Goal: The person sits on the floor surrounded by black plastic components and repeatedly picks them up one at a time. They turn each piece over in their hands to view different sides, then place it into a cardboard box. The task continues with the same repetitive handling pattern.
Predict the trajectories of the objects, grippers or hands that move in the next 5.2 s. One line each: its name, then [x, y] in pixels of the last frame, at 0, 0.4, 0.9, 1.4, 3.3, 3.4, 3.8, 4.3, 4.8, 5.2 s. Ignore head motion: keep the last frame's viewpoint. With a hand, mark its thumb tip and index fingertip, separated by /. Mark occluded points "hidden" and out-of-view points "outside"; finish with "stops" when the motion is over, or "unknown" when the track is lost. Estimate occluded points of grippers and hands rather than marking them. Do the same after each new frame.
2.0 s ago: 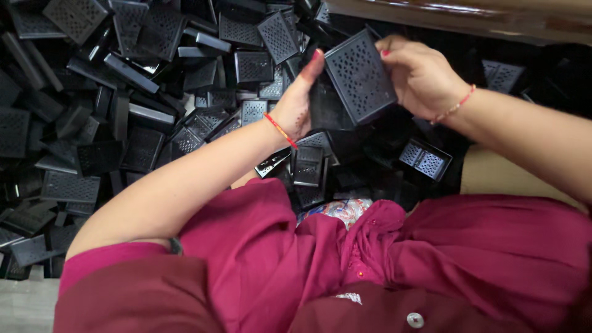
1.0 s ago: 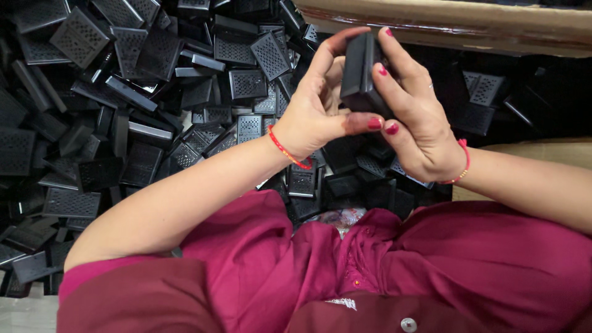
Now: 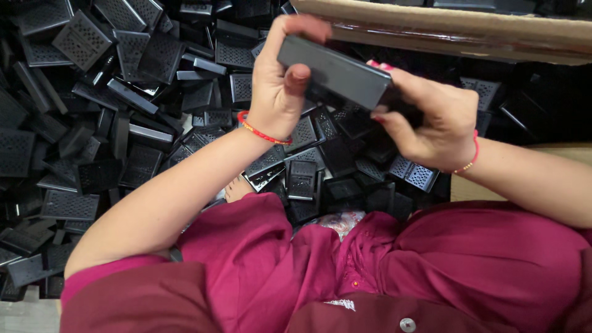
black perforated plastic case half: [339, 70] [346, 76] [370, 62] hidden hidden hidden hidden hidden hidden hidden
black perforated plastic case half: [331, 81] [343, 93] [364, 72] hidden hidden hidden hidden hidden hidden hidden
black perforated plastic case half: hidden hidden hidden hidden [230, 95] [228, 95] [272, 72] [369, 77] [372, 100] [385, 113]
black perforated plastic case half: hidden hidden hidden hidden hidden hidden [304, 70] [407, 92] [406, 103] [415, 119]
left hand: [301, 77]/[315, 40] [309, 83]/[311, 64] [297, 89]/[298, 27] [260, 115]/[249, 110] [210, 75]/[243, 82] [207, 73]/[242, 80] [263, 69]/[255, 23] [385, 144]/[371, 10] [390, 168]/[367, 27] [395, 171]/[384, 33]
right hand: [378, 107]/[382, 64] [378, 105]/[388, 54] [408, 96]/[438, 31] [433, 67]/[437, 28] unknown

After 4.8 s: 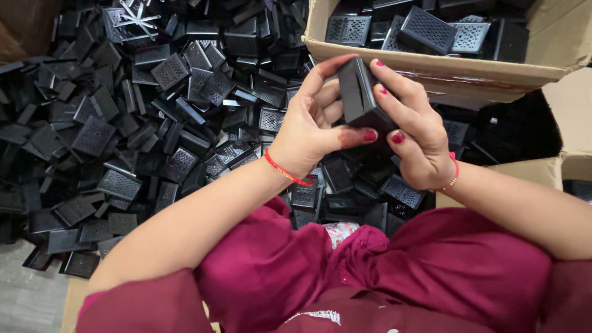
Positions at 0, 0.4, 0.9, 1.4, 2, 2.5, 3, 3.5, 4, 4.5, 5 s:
black perforated plastic case half: [352, 94] [360, 102] [357, 120] [335, 100] hidden hidden hidden hidden hidden hidden hidden
black perforated plastic case half: [373, 97] [378, 106] [373, 107] [349, 87] hidden hidden hidden hidden hidden hidden hidden
black perforated plastic case half: hidden hidden hidden hidden hidden hidden hidden [279, 120] [305, 123] [346, 101] [353, 102]
black perforated plastic case half: hidden hidden hidden hidden hidden [321, 154] [321, 154] [313, 162] [321, 116] [357, 83] [369, 96]
left hand: [365, 140]/[352, 58] [368, 143]/[362, 62] [335, 106]/[341, 49] [302, 81]/[323, 55] [270, 76]/[281, 70] [275, 136]/[277, 119] [282, 139]/[293, 132] [276, 160]/[290, 129] [300, 135]/[312, 100] [359, 138]/[341, 52] [366, 127]/[332, 51]
right hand: [395, 133]/[375, 92] [394, 143]/[382, 97] [372, 158]/[405, 92] [368, 135]/[389, 92] [456, 63]/[472, 62] [351, 131]/[351, 120] [333, 185]/[309, 153] [321, 180]/[320, 157] [348, 137]/[341, 109] [375, 137]/[380, 67] [390, 119]/[376, 67]

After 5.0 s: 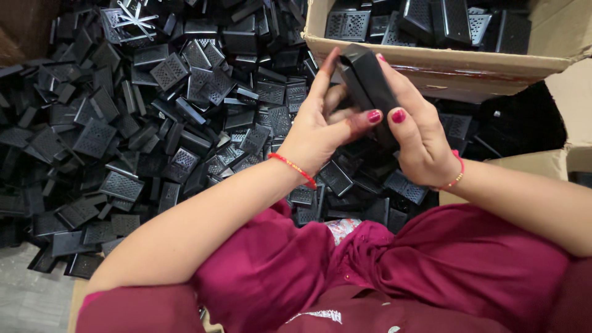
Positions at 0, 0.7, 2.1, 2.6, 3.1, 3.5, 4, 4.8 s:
black perforated plastic case half: [357, 97] [348, 91] [362, 108] hidden hidden hidden hidden hidden
black perforated plastic case half: [376, 91] [359, 79] [360, 79] hidden hidden hidden hidden hidden
black perforated plastic case half: hidden hidden hidden hidden hidden [283, 128] [291, 139] [331, 118]
left hand: [371, 122]/[335, 47] [364, 114]/[329, 41] [324, 83]/[330, 86] [285, 67]/[304, 63] [263, 80]/[266, 73] [274, 126]/[273, 122] [291, 136]/[283, 106] [326, 92]/[329, 53]
right hand: [395, 113]/[379, 62] [389, 100]/[372, 57] [389, 113]/[380, 84] [457, 55]/[475, 50] unknown

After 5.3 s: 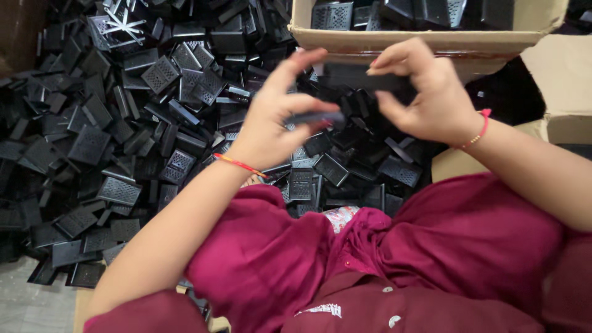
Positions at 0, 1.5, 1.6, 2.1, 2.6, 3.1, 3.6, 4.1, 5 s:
black perforated plastic case half: [363, 81] [373, 88] [372, 89] [380, 90] [388, 85] [378, 113] [364, 102] [367, 79] [377, 89]
black perforated plastic case half: hidden hidden hidden hidden hidden hidden [309, 130] [338, 87] [345, 81]
left hand: [319, 122]/[325, 108] [224, 301]/[229, 293] [223, 301]/[228, 292] [233, 296]/[234, 289] [233, 159]/[233, 147] [237, 110]/[242, 96] [291, 107]/[296, 98] [323, 87]/[324, 37] [358, 112]/[346, 43]
right hand: [377, 93]/[385, 60] [384, 53]/[366, 54] [383, 52]/[364, 52] [379, 72]/[364, 56] [423, 42]/[370, 51] [404, 89]/[358, 89] [369, 112]/[357, 80] [360, 107]/[354, 60] [384, 113]/[370, 70]

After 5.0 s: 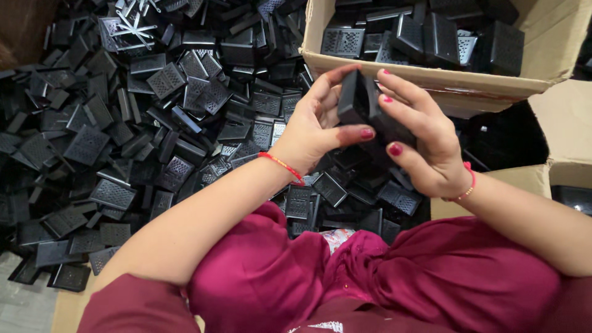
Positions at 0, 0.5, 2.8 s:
black perforated plastic case half: [387, 120] [373, 120] hidden
left hand: [365, 139]/[358, 69] [364, 146]/[354, 80] [263, 113]/[251, 100]
right hand: [392, 143]/[381, 101] [382, 144]/[361, 97] [402, 108]/[401, 89]

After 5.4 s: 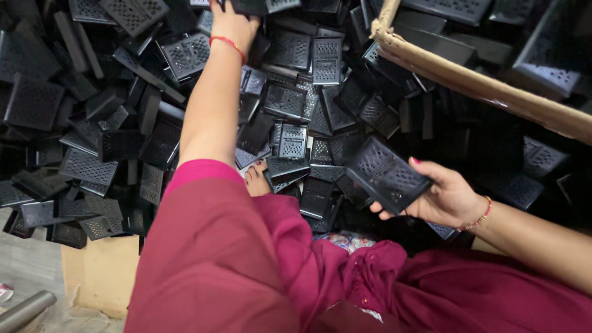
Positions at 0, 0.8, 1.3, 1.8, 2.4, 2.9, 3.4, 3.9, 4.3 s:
black perforated plastic case half: [387, 175] [415, 148] [403, 152] [492, 109] [533, 143] [518, 181] [508, 165] [535, 145] [532, 161]
black perforated plastic case half: hidden [280, 80] [283, 73] [392, 109] [427, 191] [440, 131] [474, 150] [489, 127] [481, 146]
left hand: [250, 27]/[259, 13] [277, 113]/[276, 92] [280, 84]/[288, 64] [381, 94]/[390, 21] [467, 209]/[430, 83] [443, 163]/[446, 46] [477, 176]/[469, 27] [500, 164]/[468, 22] [491, 155]/[468, 48]
right hand: [414, 159]/[375, 171] [451, 137]/[403, 137] [443, 138]/[386, 140] [544, 129]/[480, 91] [569, 209]/[546, 106] [556, 222]/[573, 119] [547, 235]/[567, 138] [526, 200]/outside [492, 201]/[535, 124]

